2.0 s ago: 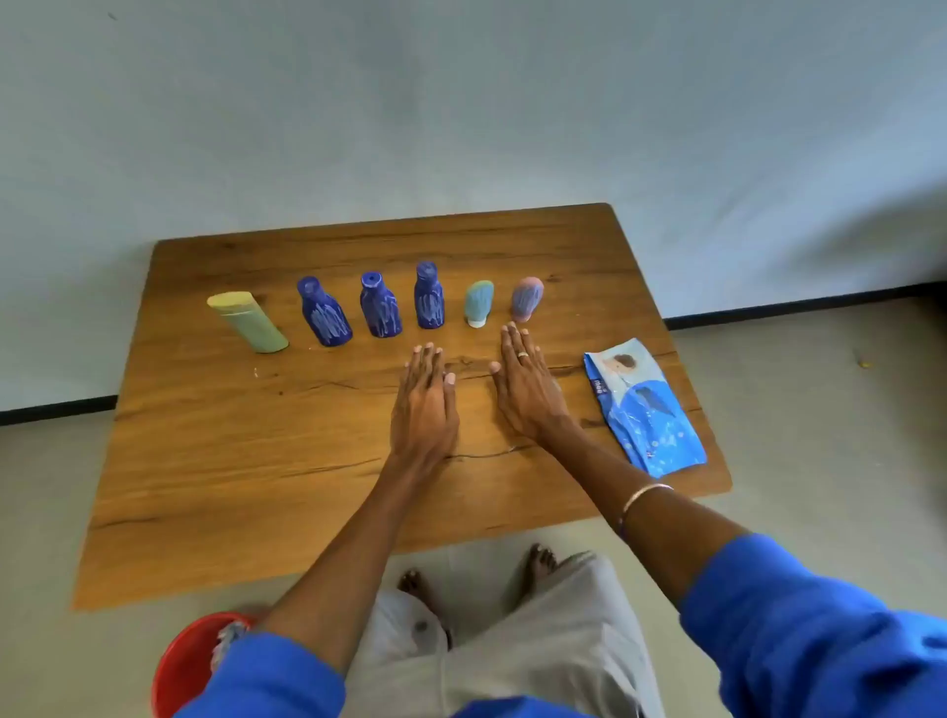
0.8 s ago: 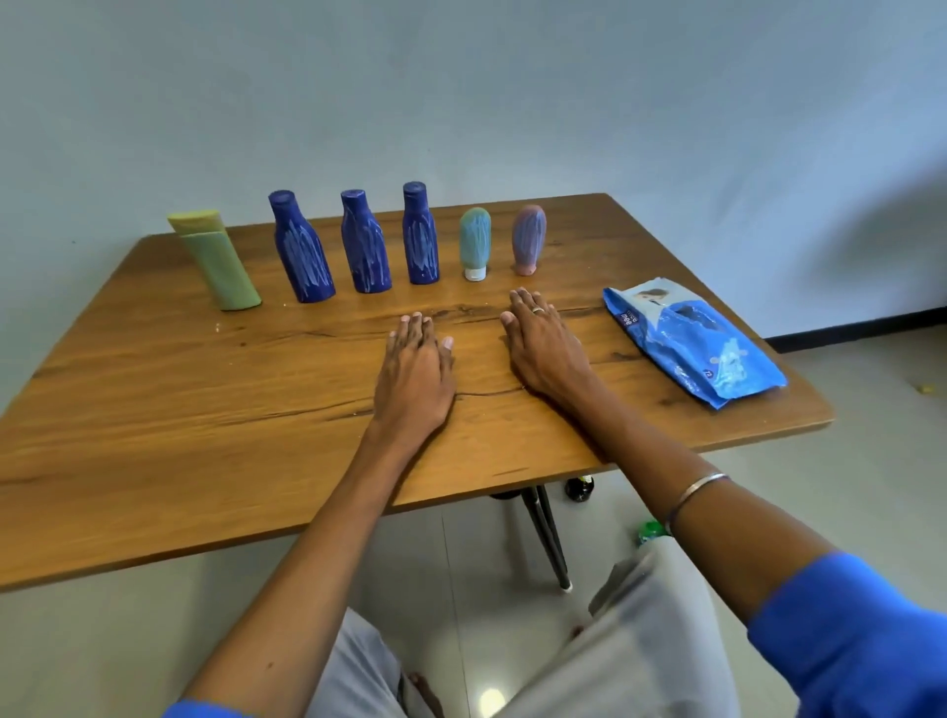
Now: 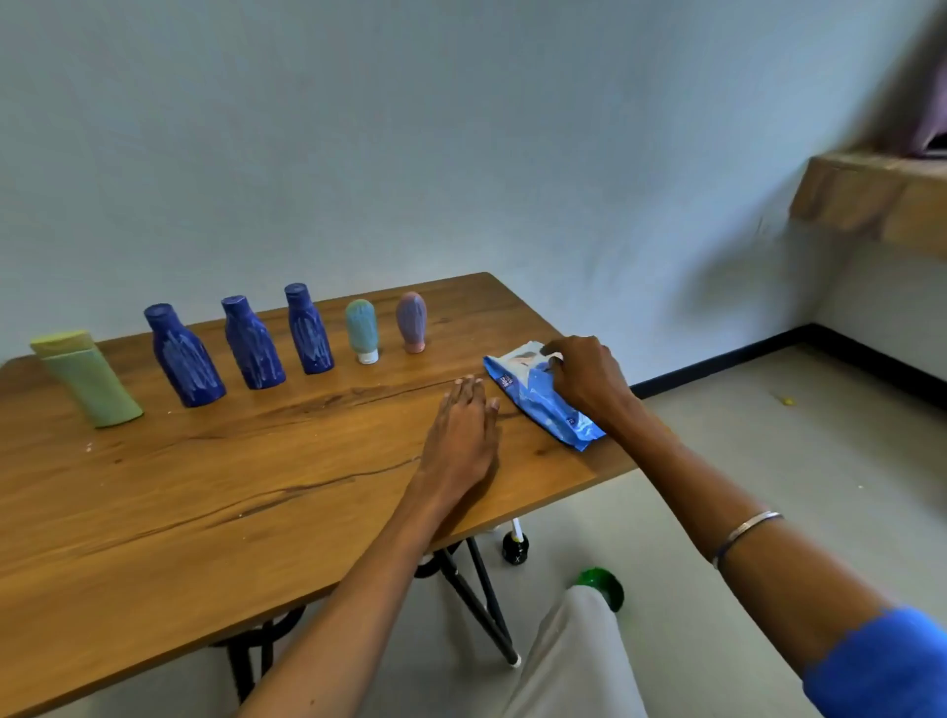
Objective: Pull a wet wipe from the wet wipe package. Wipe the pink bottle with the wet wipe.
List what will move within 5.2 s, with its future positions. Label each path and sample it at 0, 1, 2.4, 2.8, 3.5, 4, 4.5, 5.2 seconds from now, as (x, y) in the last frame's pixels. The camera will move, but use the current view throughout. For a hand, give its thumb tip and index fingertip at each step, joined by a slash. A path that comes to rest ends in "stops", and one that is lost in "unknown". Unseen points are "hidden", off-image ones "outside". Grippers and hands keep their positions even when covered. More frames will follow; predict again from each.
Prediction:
pink bottle: (411, 321) (411, 321) (411, 321) (411, 321) (412, 323) (407, 330) (396, 377) (355, 426)
white wet wipe: hidden hidden (514, 317) (467, 366) (452, 350) (458, 356) (456, 383) (390, 428)
left hand: (493, 399)/(477, 374) (540, 405)/(521, 374) (446, 398)/(454, 386) (404, 375)/(391, 351) (418, 341)/(404, 334) (425, 353)/(410, 347) (412, 405)/(409, 397) (371, 458)/(378, 450)
right hand: (559, 361)/(546, 351) (547, 374)/(550, 372) (528, 313)/(543, 272) (496, 360)/(473, 348) (452, 352)/(461, 321) (460, 355)/(456, 343) (463, 383)/(463, 365) (383, 434)/(384, 395)

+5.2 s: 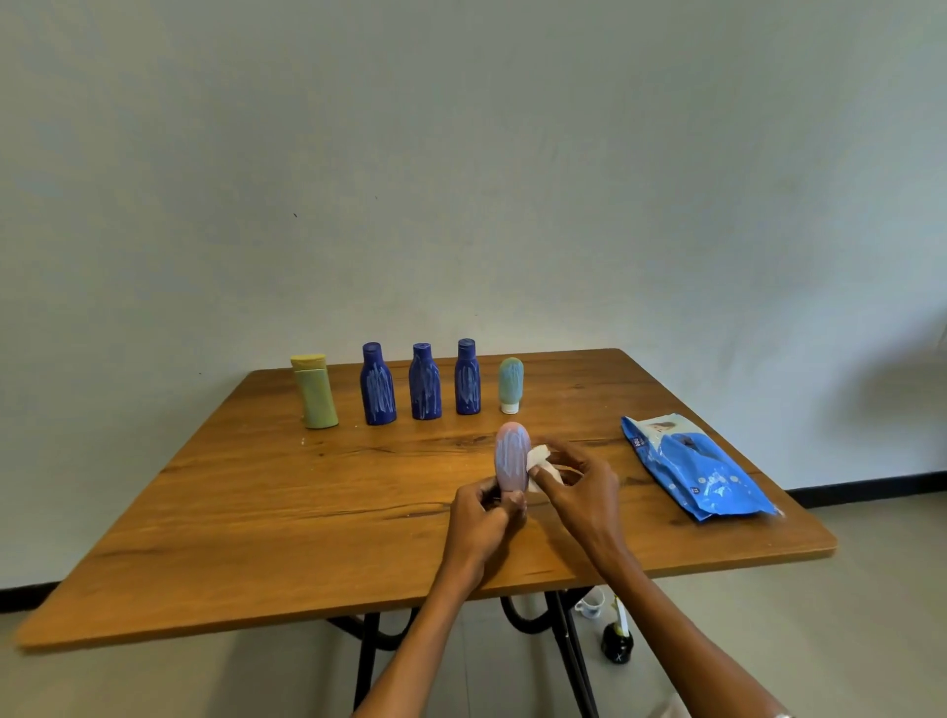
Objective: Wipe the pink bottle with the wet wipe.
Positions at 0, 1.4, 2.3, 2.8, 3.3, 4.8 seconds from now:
white wet wipe: (540, 466) (534, 430) (527, 435) (509, 459) (491, 459) (492, 436)
left hand: (520, 490)/(525, 484) (518, 490)/(527, 497) (516, 489)/(524, 498) (518, 489)/(524, 496) (507, 500)/(516, 512) (510, 489)/(511, 504)
right hand: (533, 471)/(539, 437) (525, 433)/(528, 409) (515, 434)/(513, 419) (513, 472)/(511, 452) (498, 490)/(489, 468) (494, 446)/(491, 425)

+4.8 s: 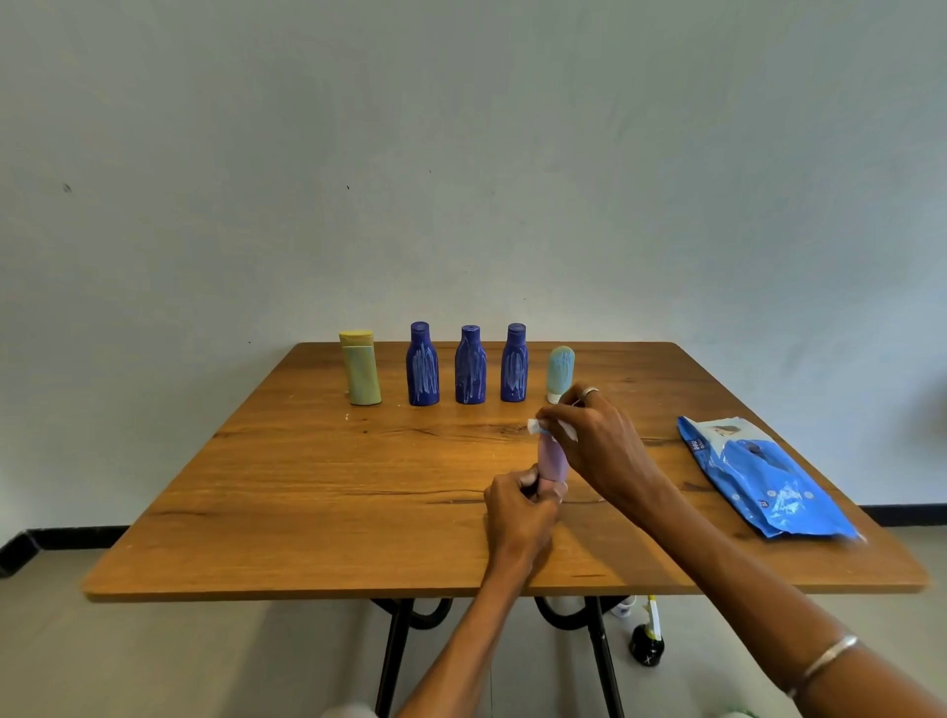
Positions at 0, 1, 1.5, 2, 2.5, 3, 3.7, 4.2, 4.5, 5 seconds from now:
pink bottle: (552, 457) (553, 454) (548, 446) (547, 443) (542, 445) (545, 440) (553, 438) (552, 444) (538, 453) (555, 445)
white wet wipe: (545, 428) (565, 419) (575, 445) (565, 460) (561, 437) (573, 478) (558, 469) (582, 490) stops
left hand: (560, 484)/(560, 500) (562, 484)/(567, 490) (561, 478)/(569, 477) (556, 475)/(564, 470) (554, 474)/(562, 474) (559, 473)/(556, 461) (570, 479)/(562, 464) (565, 479)/(560, 460) stops
right hand: (546, 438)/(543, 416) (571, 421)/(569, 400) (571, 440)/(573, 427) (557, 467)/(564, 465) (558, 444)/(563, 429) (575, 481)/(580, 464) (564, 501)/(563, 472) (576, 485)/(575, 470) (570, 489)/(572, 474) (575, 490)/(578, 477)

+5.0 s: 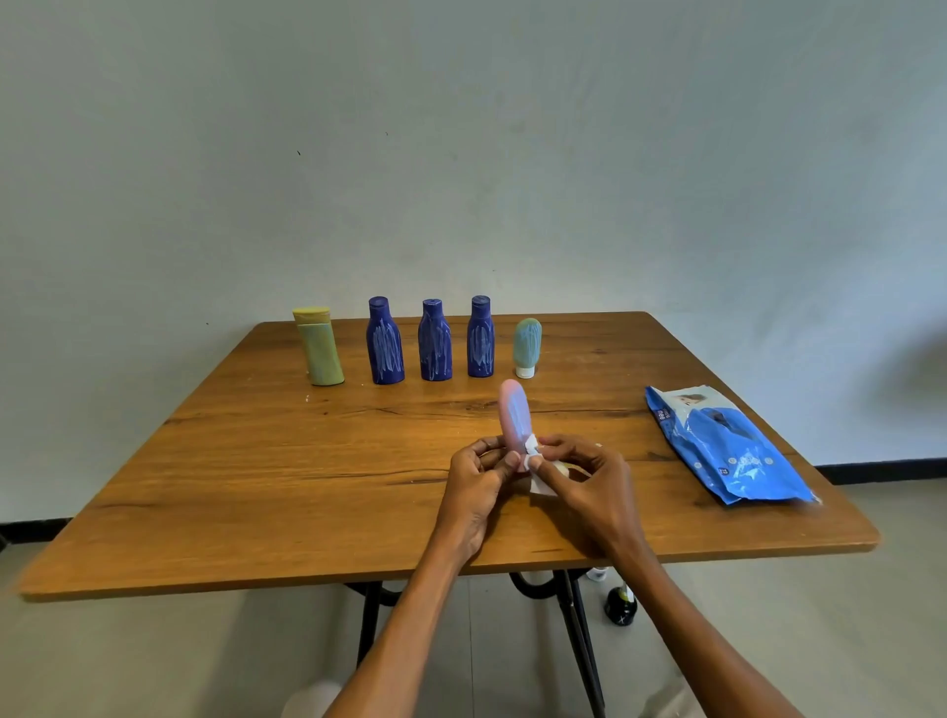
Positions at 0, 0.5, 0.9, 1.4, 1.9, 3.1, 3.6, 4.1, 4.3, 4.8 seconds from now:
white wet wipe: (540, 468) (543, 468) (543, 480) (538, 458) (525, 457) (514, 416) (505, 447) (510, 390) (505, 407) (505, 396)
left hand: (521, 455)/(515, 436) (520, 453)/(519, 438) (523, 452)/(519, 429) (510, 445)/(504, 430) (508, 447)/(514, 430) (527, 456)/(535, 457) (518, 455)/(526, 446) (524, 460)/(529, 460) (517, 457)/(524, 455) (518, 459)/(524, 449)
right hand: (534, 465)/(538, 452) (536, 459)/(541, 447) (534, 464)/(533, 456) (535, 454)/(533, 447) (516, 471)/(520, 442) (525, 431)/(518, 404) (516, 466)/(505, 442) (514, 402)/(513, 382) (515, 422)/(507, 401) (513, 412)/(510, 392)

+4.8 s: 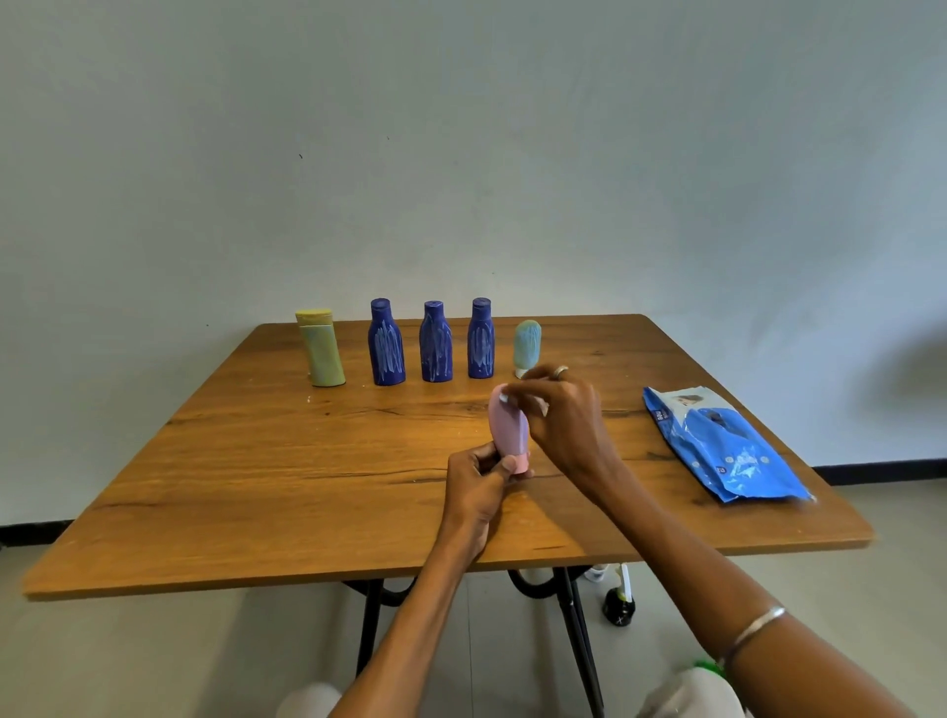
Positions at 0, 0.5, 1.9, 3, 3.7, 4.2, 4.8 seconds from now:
pink bottle: (509, 428) (511, 423) (507, 421) (521, 428) (516, 451) (526, 431) (519, 427)
white wet wipe: (506, 397) (523, 462) (525, 434) (545, 396) (502, 433) (518, 396) (544, 406)
right hand: (515, 412)/(511, 392) (535, 463)/(526, 455) (538, 438)/(531, 426) (540, 394)/(537, 380) (492, 433)/(485, 422) (534, 386)/(518, 384) (551, 402)/(546, 393)

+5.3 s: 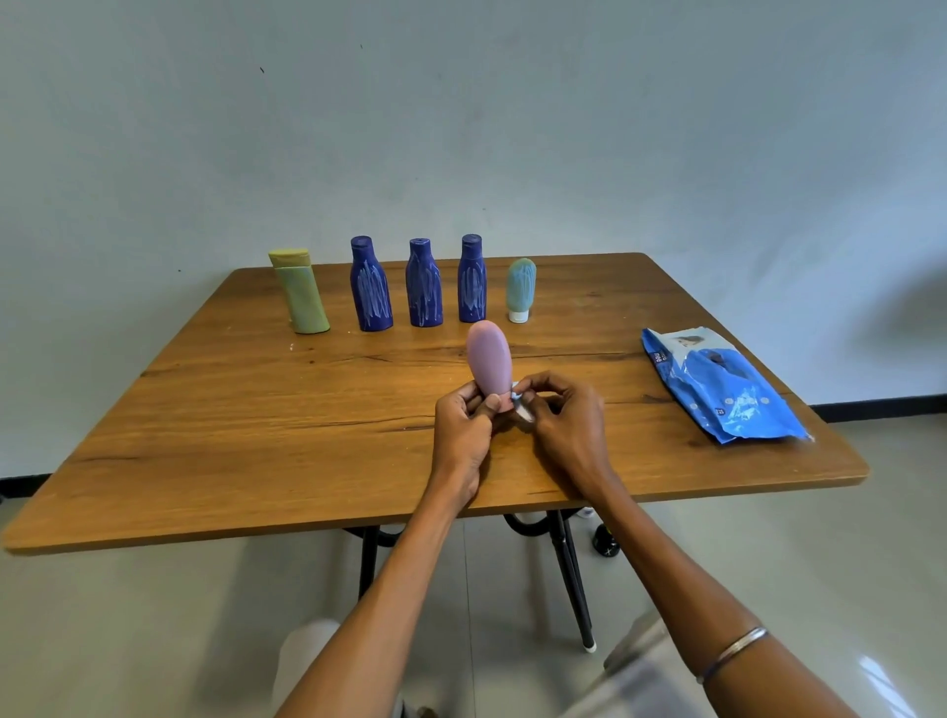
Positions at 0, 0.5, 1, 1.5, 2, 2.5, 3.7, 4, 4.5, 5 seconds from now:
pink bottle: (490, 363) (498, 355) (490, 351) (493, 353) (512, 363) (509, 368) (518, 366) (516, 348) (560, 311) (581, 296)
white wet wipe: (521, 406) (527, 404) (531, 400) (530, 400) (542, 388) (527, 358) (535, 381) (579, 374) (599, 354) (601, 325)
left hand: (508, 397)/(508, 377) (515, 387)/(511, 368) (505, 382)/(512, 363) (509, 381)/(515, 365) (521, 395)/(528, 378) (519, 396)/(529, 387) (528, 401)/(534, 389) (531, 376)/(523, 361) (566, 339)/(561, 329) (578, 316)/(570, 301)
right hand: (525, 394)/(519, 386) (523, 398)/(526, 390) (535, 393)/(529, 388) (533, 394)/(530, 389) (539, 386)/(544, 374) (528, 374)/(522, 353) (538, 416)/(532, 393) (579, 381)/(575, 370) (603, 354)/(600, 332) (601, 321)/(603, 308)

